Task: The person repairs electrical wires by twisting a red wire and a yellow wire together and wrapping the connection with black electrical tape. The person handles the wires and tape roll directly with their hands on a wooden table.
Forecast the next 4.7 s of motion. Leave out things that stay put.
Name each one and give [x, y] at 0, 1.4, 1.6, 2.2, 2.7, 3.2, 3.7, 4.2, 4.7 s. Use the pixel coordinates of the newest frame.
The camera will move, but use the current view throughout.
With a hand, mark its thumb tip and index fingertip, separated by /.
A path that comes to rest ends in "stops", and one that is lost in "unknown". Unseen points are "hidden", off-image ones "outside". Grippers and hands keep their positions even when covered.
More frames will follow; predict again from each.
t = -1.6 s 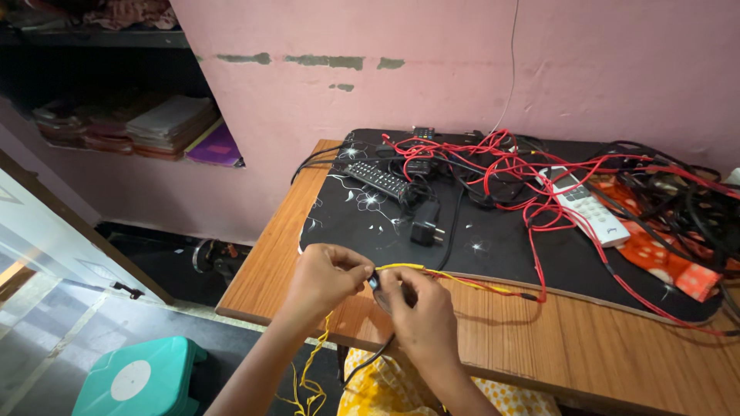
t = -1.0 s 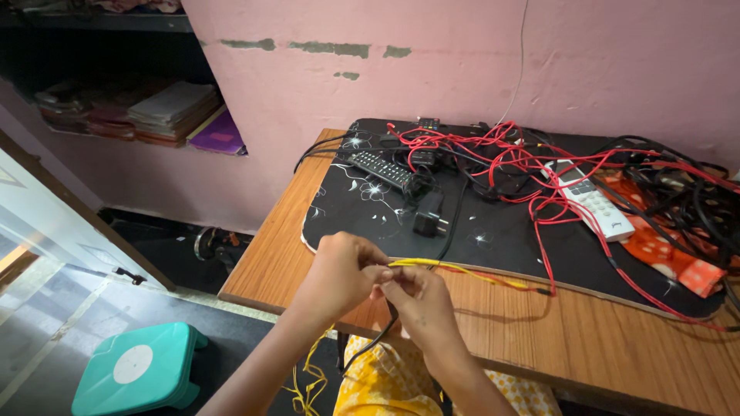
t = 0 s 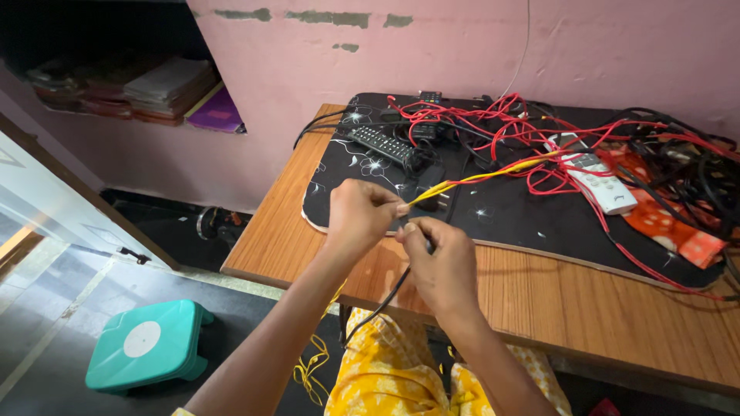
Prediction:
black electrical tape roll: [423, 243] [441, 219] [439, 220] [604, 282] stops
twisted yellow wire with red splice: [405, 207] [361, 201] [357, 199] [349, 210] [356, 221] [363, 232] [379, 216] [368, 211] [395, 177]
left hand: [401, 207]/[398, 203] [357, 182]/[362, 212] [354, 179]/[359, 210] [344, 179]/[347, 214] [356, 192]/[350, 232] [368, 204]/[351, 249] [383, 226]/[378, 218] [358, 206]/[368, 205] [327, 249]/[320, 261]
right hand: [408, 224]/[402, 232] [447, 217]/[436, 197] [445, 231]/[431, 197] [585, 288]/[606, 257] [419, 228]/[411, 197] [377, 228]/[386, 227] [402, 215]/[402, 209] [392, 204]/[398, 202] [488, 107]/[489, 110]

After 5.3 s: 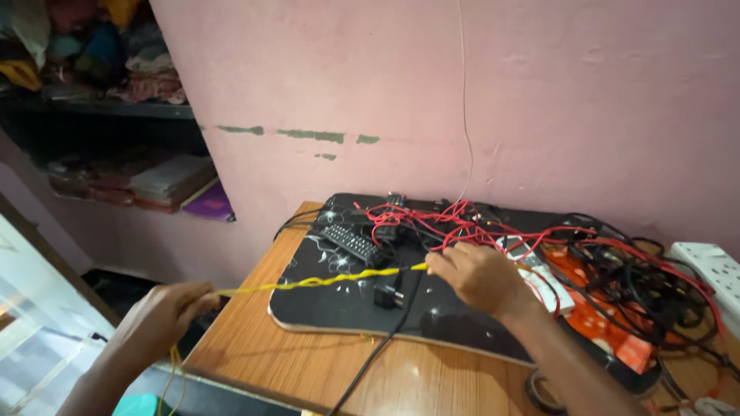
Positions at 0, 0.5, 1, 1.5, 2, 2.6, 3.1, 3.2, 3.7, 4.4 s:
twisted yellow wire with red splice: [324, 281] [330, 290] [325, 293] [340, 271] [393, 270] [430, 269] [415, 286] [413, 285] [404, 291] [369, 313]
left hand: [220, 296]/[207, 301] [184, 329]/[170, 333] [113, 346]/[119, 346] [173, 286]/[170, 280] [324, 254]/[327, 245] [410, 273]/[419, 270] [371, 289]/[374, 286] [369, 289]/[376, 285] [340, 297]/[350, 288] [327, 310]/[325, 284]
right hand: [436, 271]/[435, 261] [483, 264]/[489, 258] [501, 263]/[506, 260] [513, 269]/[520, 267] [515, 282]/[520, 278] [509, 283]/[519, 281] [513, 293]/[521, 287] [513, 291]/[521, 286] [528, 281]/[532, 272] [413, 308]/[415, 284]

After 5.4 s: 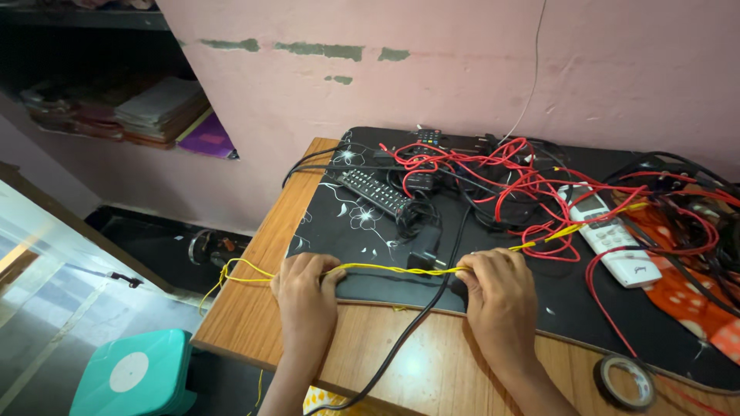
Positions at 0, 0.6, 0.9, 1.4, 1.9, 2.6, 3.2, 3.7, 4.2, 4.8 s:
twisted yellow wire with red splice: [393, 269] [346, 270] [341, 271] [362, 276] [354, 271] [343, 266] [341, 266] [343, 273] [342, 278] [329, 279]
left hand: [340, 270]/[336, 267] [334, 271]/[330, 274] [333, 275]/[333, 277] [336, 282]/[334, 276] [339, 281]/[339, 273] [326, 282]/[322, 269] [331, 272]/[338, 277] [335, 282]/[338, 288] [304, 260]/[314, 279] [299, 271]/[299, 264]
right hand: [457, 272]/[465, 264] [351, 260]/[354, 255] [347, 266]/[353, 263] [344, 267]/[360, 277] [366, 273]/[368, 268] [360, 265]/[361, 264] [358, 266]/[360, 265] [355, 272]/[358, 272] [356, 280]/[364, 285] [351, 284]/[348, 270]

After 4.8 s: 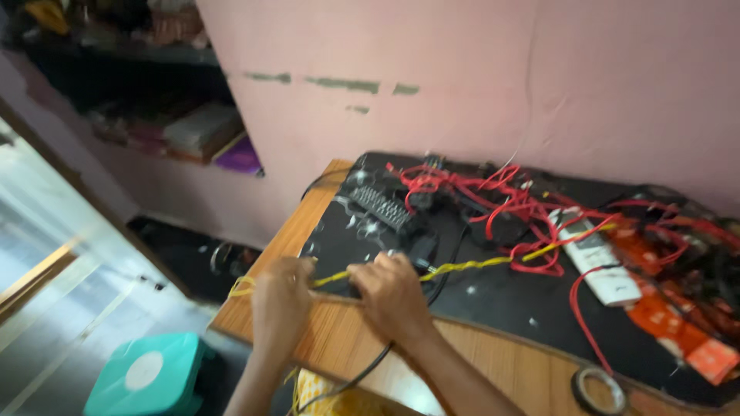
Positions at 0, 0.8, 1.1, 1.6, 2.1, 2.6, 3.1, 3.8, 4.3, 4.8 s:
twisted yellow wire with red splice: [334, 277] [397, 256] [396, 256] [394, 259] [385, 260] [387, 263] [416, 265] [413, 271] [409, 278] [406, 279]
left hand: [309, 269]/[310, 264] [315, 245]/[314, 239] [316, 250]/[314, 243] [295, 266]/[307, 260] [269, 284]/[276, 261] [260, 260]/[273, 236] [399, 258]/[399, 255] [394, 271]/[394, 268] [389, 281]/[396, 273] [388, 270]/[383, 272]
right hand: [353, 282]/[351, 270] [479, 277]/[480, 256] [478, 266]/[480, 255] [483, 259]/[485, 258] [487, 253]/[489, 252] [473, 268]/[471, 264] [476, 265]/[474, 260] [466, 277]/[473, 268] [425, 273]/[425, 265] [431, 256]/[429, 236]

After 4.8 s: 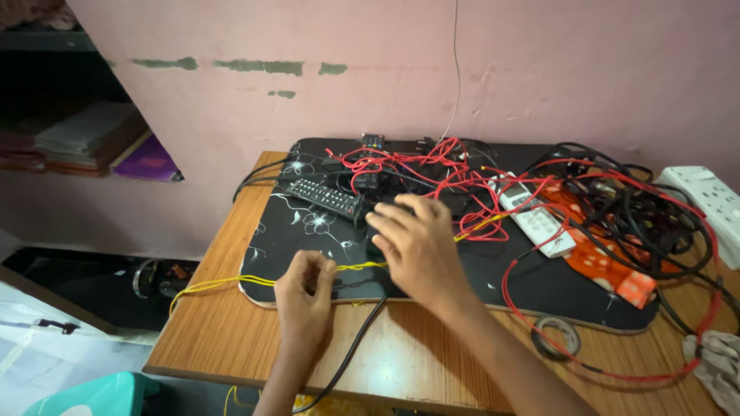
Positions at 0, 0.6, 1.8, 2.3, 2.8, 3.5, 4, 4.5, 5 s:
black electrical tape roll: [555, 339] hidden [558, 340] [513, 299] [419, 284] [404, 312] [414, 323] [396, 329] [383, 301]
twisted yellow wire with red splice: [353, 267] [354, 259] [369, 268] [373, 257] [345, 261] [345, 261] [345, 261] [345, 261] [309, 271]
left hand: [332, 260]/[327, 264] [331, 263]/[331, 266] [339, 274]/[337, 265] [337, 266]/[338, 260] [410, 305]/[399, 282] [398, 326]/[395, 311] [391, 315]/[384, 313] [362, 312]/[358, 313] [294, 267]/[298, 263]
right hand: [374, 239]/[369, 218] [476, 281]/[480, 274] [567, 336]/[576, 319] [525, 299]/[526, 291] [428, 290]/[430, 283] [415, 317]/[415, 315] [428, 310]/[428, 308] [402, 345]/[391, 335] [397, 313]/[387, 320]

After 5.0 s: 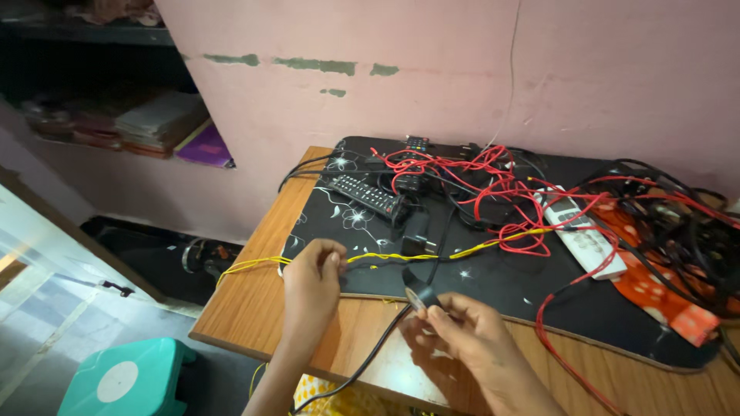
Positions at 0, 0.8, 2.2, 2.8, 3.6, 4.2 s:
black electrical tape roll: [421, 298] [365, 276] [363, 283] [369, 282] [367, 285] [403, 289]
twisted yellow wire with red splice: [361, 258] [366, 246] [376, 247] [376, 248] [375, 247] [371, 264]
left hand: [336, 256]/[340, 252] [345, 246]/[352, 239] [352, 251]/[349, 246] [362, 274]/[354, 257] [355, 260]/[356, 254] [348, 269]/[358, 263]
right hand: [433, 312]/[422, 318] [370, 282]/[357, 291] [360, 293]/[355, 301] [363, 295]/[361, 300] [371, 301]/[364, 300] [401, 306]/[401, 298]

